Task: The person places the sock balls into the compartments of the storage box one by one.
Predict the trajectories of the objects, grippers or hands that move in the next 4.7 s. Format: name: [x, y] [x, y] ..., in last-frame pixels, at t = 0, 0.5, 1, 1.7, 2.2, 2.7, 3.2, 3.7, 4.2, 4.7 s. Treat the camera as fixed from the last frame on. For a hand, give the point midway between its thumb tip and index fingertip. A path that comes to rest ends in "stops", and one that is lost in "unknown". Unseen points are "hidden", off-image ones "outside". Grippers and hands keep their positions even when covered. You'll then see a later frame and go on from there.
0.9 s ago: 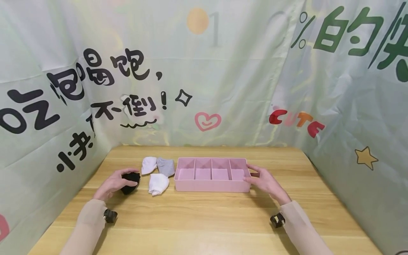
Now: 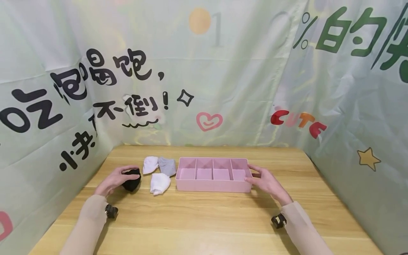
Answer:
black sock ball: [131, 180] [142, 173] [156, 164] [171, 158] [180, 161] [186, 167] [186, 170] stops
left hand: [141, 172] [150, 167] [164, 161] [179, 155] [188, 159] [194, 166] [194, 167] [189, 164] [172, 168] [165, 176]

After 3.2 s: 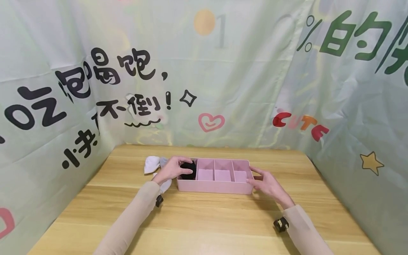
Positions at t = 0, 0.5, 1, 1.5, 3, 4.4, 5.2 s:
white sock ball: [165, 186] [165, 186] [165, 186] [165, 186] [164, 181] [177, 161] [192, 164]
left hand: [196, 168] [190, 164] [173, 168] [167, 176] [168, 175] [182, 159] [197, 163]

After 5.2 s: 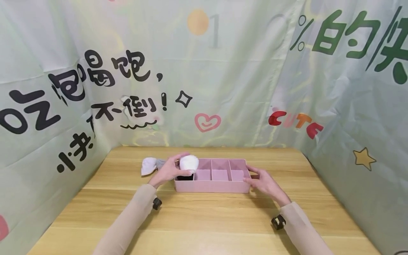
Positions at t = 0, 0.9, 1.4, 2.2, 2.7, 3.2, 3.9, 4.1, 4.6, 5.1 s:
white sock ball: [189, 164] [198, 165] [201, 167] [200, 173] stops
gray sock ball: [160, 164] [160, 164] [160, 164] [160, 164] [160, 164] [160, 164] [160, 164] [160, 164] [160, 164] [167, 168]
left hand: [194, 163] [203, 164] [207, 165] [206, 165] [202, 160] [194, 160] [176, 159] [172, 161] [169, 164] [173, 168]

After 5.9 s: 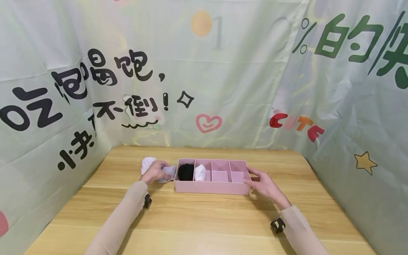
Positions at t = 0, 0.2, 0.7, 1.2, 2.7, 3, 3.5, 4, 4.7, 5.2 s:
gray sock ball: [168, 173] [168, 172] [169, 162] [176, 157] [207, 160] [212, 163] [219, 169] [221, 173] stops
left hand: [173, 174] [173, 172] [173, 159] [178, 151] [209, 158] [213, 159] [221, 164] [225, 169] [224, 172] [217, 164]

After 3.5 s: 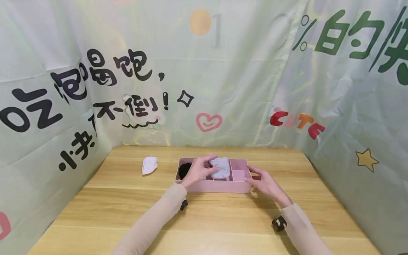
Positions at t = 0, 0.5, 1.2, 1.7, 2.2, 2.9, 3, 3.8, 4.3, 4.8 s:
left hand: [222, 163] [225, 168] [225, 171] [218, 163] [204, 162] [189, 162] [187, 162] [172, 162] [159, 157] [154, 160]

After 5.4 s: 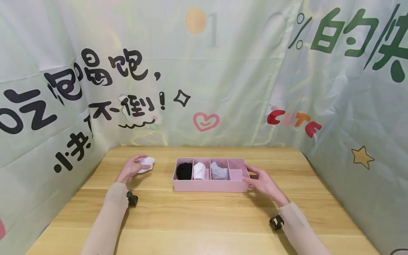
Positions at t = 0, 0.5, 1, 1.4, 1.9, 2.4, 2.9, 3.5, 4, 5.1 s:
white sock ball: [147, 164] [147, 166] [147, 168] [148, 167] [155, 162] [163, 160] [172, 158] [180, 158] [189, 157] [204, 161]
left hand: [151, 162] [151, 164] [152, 168] [153, 166] [160, 160] [169, 157] [177, 158] [184, 156] [191, 155] [208, 159]

